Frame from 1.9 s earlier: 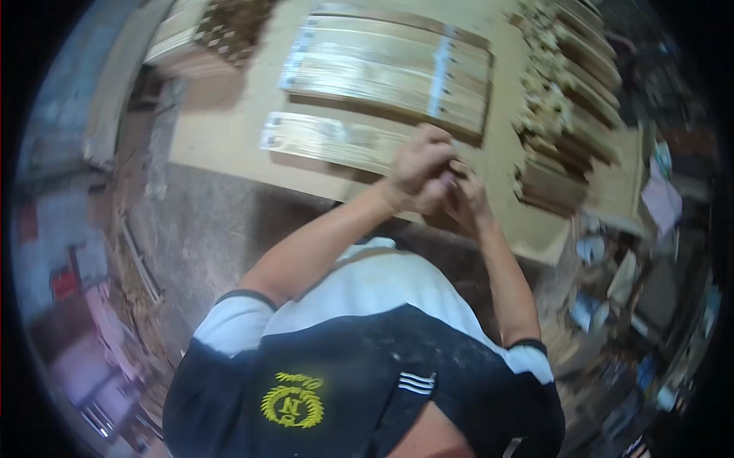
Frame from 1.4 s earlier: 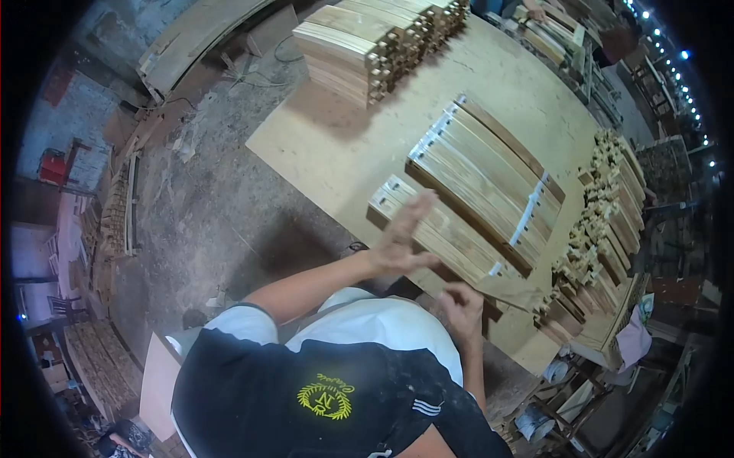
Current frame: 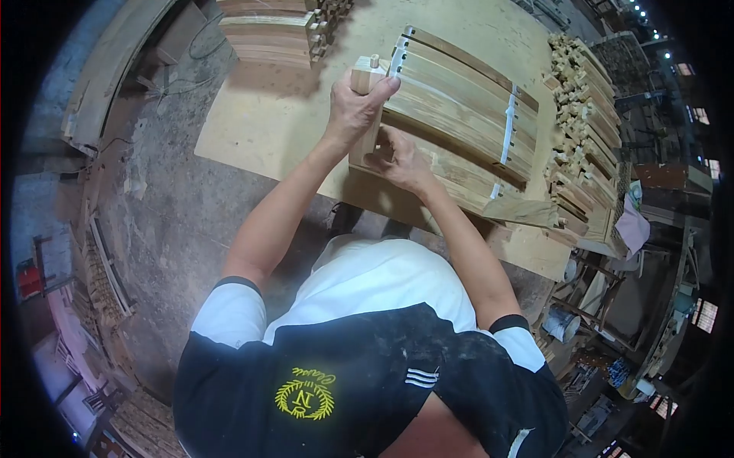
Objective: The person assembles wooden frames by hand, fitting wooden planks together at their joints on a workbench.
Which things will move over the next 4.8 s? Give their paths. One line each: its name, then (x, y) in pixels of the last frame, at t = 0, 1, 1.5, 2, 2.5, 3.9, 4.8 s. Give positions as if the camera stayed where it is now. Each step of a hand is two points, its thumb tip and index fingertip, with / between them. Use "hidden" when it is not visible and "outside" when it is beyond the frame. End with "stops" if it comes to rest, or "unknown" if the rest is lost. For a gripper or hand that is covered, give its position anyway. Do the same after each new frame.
long curved wooden plank: (444, 188) (444, 188) (444, 188) (444, 188) (444, 188) (444, 188) (470, 29)
long curved wooden plank: (448, 168) (448, 168) (471, 158) (508, 168) (492, 182) (471, 187) (558, 105)
thick wooden block with tenons: (366, 112) (375, 145) (375, 145) (375, 145) (375, 145) (375, 145) (400, 10)
left hand: (399, 81)/(382, 81) (323, 120)/(347, 101) (368, 82)/(388, 114) (339, 121)/(361, 97) (379, 108)/(379, 85) (615, 102)/(568, 19) (542, 97)/(508, 50)
right hand: (370, 160)/(375, 134) (468, 230)/(475, 217) (544, 200)/(539, 198) (612, 241)/(610, 226) (599, 240)/(599, 232) (594, 264)/(592, 258) (647, 174)/(645, 163)

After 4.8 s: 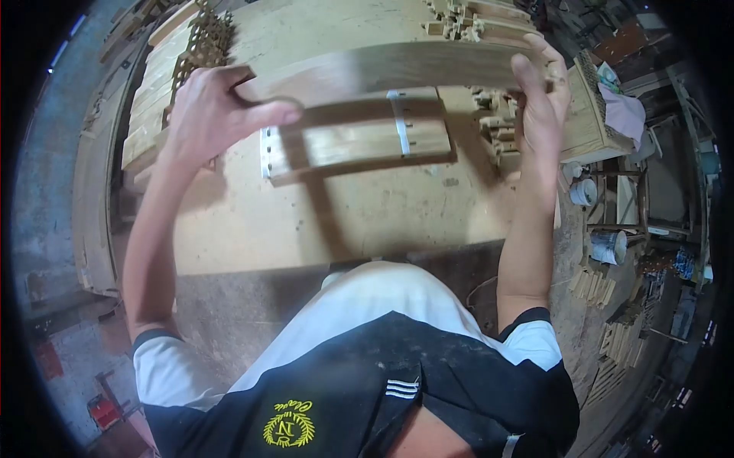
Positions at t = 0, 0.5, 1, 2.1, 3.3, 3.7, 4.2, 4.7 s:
long curved wooden plank: (305, 37) outside outside stops
long curved wooden plank: (390, 66) (320, 42) (308, 29) stops
long curved wooden plank: (358, 149) (358, 149) (354, 158) (362, 189) stops
long curved wooden plank: (356, 131) (356, 131) (351, 139) (362, 156) (358, 169) stops
pair of short wooden slats: hidden (350, 12) outside stops
thick wooden block with tenons: (246, 78) (251, 42) (253, 24) stops
pair of short wooden slats: hidden hidden hidden hidden (548, 201) (533, 195) (436, 147) (426, 155)
left hand: (289, 116)/(251, 95) (295, 28)/(283, 24) (259, 147)/(261, 148) (249, 164)/(260, 177) (402, 187)/(395, 170) (489, 237)/(491, 183) (444, 146)/(446, 131) (447, 141)/(425, 131)
right hand: (524, 58)/(527, 43) (462, 123)/(468, 124) (440, 127)/(449, 128) (455, 132)/(452, 137) (550, 208)/(533, 187) (537, 201)/(516, 184) (477, 180)/(477, 172) (430, 178)/(431, 166)

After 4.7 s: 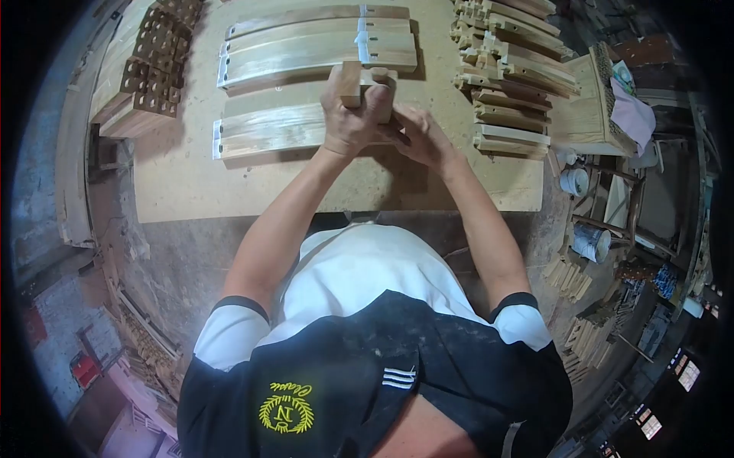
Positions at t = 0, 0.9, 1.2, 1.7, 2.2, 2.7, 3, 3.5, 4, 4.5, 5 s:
long curved wooden plank: (304, 117) (304, 117) (304, 117) (304, 117) (304, 117) (304, 117) (304, 117) (304, 117) (300, 117) (234, 84) (250, 93)
pair of short wooden slats: (369, 101) (361, 118) stops
thick wooden block with tenons: hidden (96, 140) (99, 137) (151, 173) (164, 149) (170, 129) (178, 121) (167, 142) (178, 148) stops
left hand: (390, 85)/(369, 73) (192, 196)/(166, 185) (152, 216)/(135, 214) (138, 167)/(161, 146) (147, 129)/(179, 113) (157, 95)/(166, 90) (154, 112)/(159, 104) (153, 138)/(164, 118) (188, 116)/(205, 116) (103, 178)/(116, 150) (126, 134)/(127, 114)
right hand: (382, 130)/(384, 116) (182, 143)/(181, 113) (127, 119)/(131, 93) (171, 218)/(156, 201) (188, 196)/(201, 152) (200, 157)/(207, 140) (210, 155)/(208, 132) (220, 159)/(214, 136) (422, 91)/(426, 91) (500, 31)/(478, 35) (482, 58)/(486, 46)

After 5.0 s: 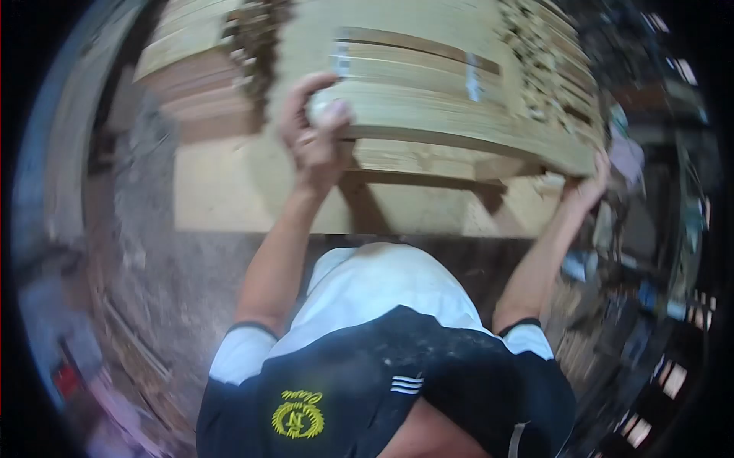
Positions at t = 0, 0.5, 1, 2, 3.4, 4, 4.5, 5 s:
long curved wooden plank: (459, 124) (471, 123) (495, 122) (462, 121) (402, 2) stops
long curved wooden plank: (411, 87) (411, 87) (411, 87) (411, 87) (417, 103) (413, 188) (409, 162) (409, 162)
long curved wooden plank: (413, 71) (413, 71) (413, 71) (413, 71) (417, 82) (419, 160) (412, 144) (420, 140)
pair of short wooden slats: (505, 168) (505, 168) (514, 166) (500, 162) outside stops
left hand: (335, 102)/(332, 76) (338, 105)/(331, 70) (550, 172)/(526, 140) (550, 145)/(498, 113) (354, 56)/(334, 60) (344, 141)/(328, 138) (327, 106)/(320, 108) (394, 129)/(378, 99)
right hand: (598, 155)/(597, 145) (599, 157)/(596, 148) (513, 173)/(531, 154) (513, 171)/(524, 155) (499, 97)/(508, 106) (518, 164)/(517, 169) (517, 137)/(517, 139) (558, 180)/(553, 188)

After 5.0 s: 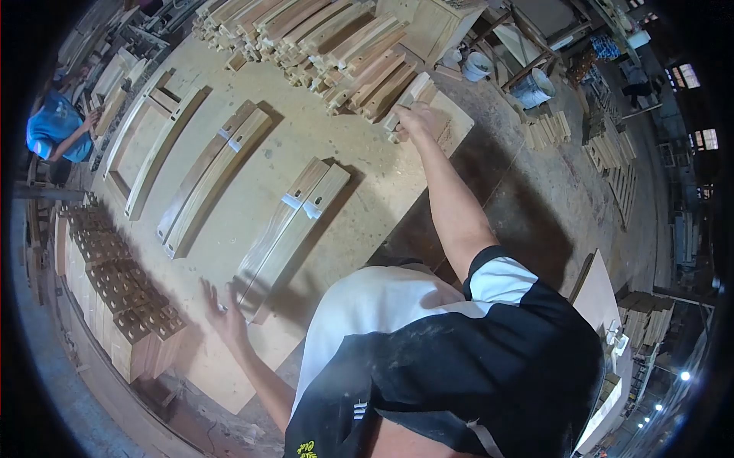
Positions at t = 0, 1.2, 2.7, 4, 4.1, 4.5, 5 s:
long curved wooden plank: (276, 227) (276, 227) (276, 227) (276, 227) (276, 227) (276, 227) (266, 238)
pair of short wooden slats: (411, 106) (334, 176) (304, 205) stops
thick wooden block with tenons: hidden hidden hidden (194, 338) (195, 327) (216, 332) (222, 338)
left hand: (227, 287)/(203, 279) (338, 167)/(311, 146) (259, 368)/(238, 369) (175, 335)/(175, 330) (190, 323)/(180, 330) (215, 329)/(194, 340) (208, 318)/(217, 312)
right hand: (395, 107)/(402, 115) (349, 187)/(333, 166) (222, 331)/(200, 315) (237, 333)/(225, 319) (242, 330)/(226, 318) (247, 321)/(228, 319) (327, 152)/(327, 139)

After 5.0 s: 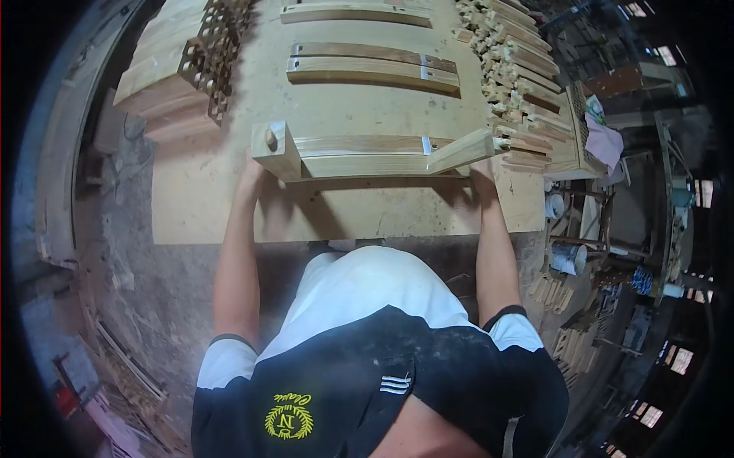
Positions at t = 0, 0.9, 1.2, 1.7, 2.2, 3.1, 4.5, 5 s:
long curved wooden plank: (369, 166) (369, 166) (369, 166) (369, 166) (386, 167) outside outside outside
long curved wooden plank: (369, 145) (391, 121) (429, 120) (446, 122) (447, 130) (373, 1) (423, 5) (423, 5)
pair of short wooden slats: (461, 151) (461, 151) (461, 151) (461, 151) (472, 165) outside outside outside
thick wooden block with tenons: (276, 151) (276, 151) (276, 151) (276, 151) (312, 165) outside outside outside
pair of short wooden slats: hidden hidden hidden hidden hidden hidden (526, 164) (543, 209)
left hand: (268, 138)/(275, 144) (244, 126)/(237, 98) (239, 129)/(243, 103) (314, 28)/outside (450, 131)/(380, 114) (362, 12)/(333, 0) (329, 108)/(309, 90) (384, 140)/(375, 116)
right hand: (469, 147)/(472, 141) (550, 127)/(549, 122) (547, 124)/(542, 122) (547, 128)/(543, 138) (544, 130)/(536, 122) (496, 52)/(497, 47) (528, 154)/(523, 166) (538, 213)/(539, 206)

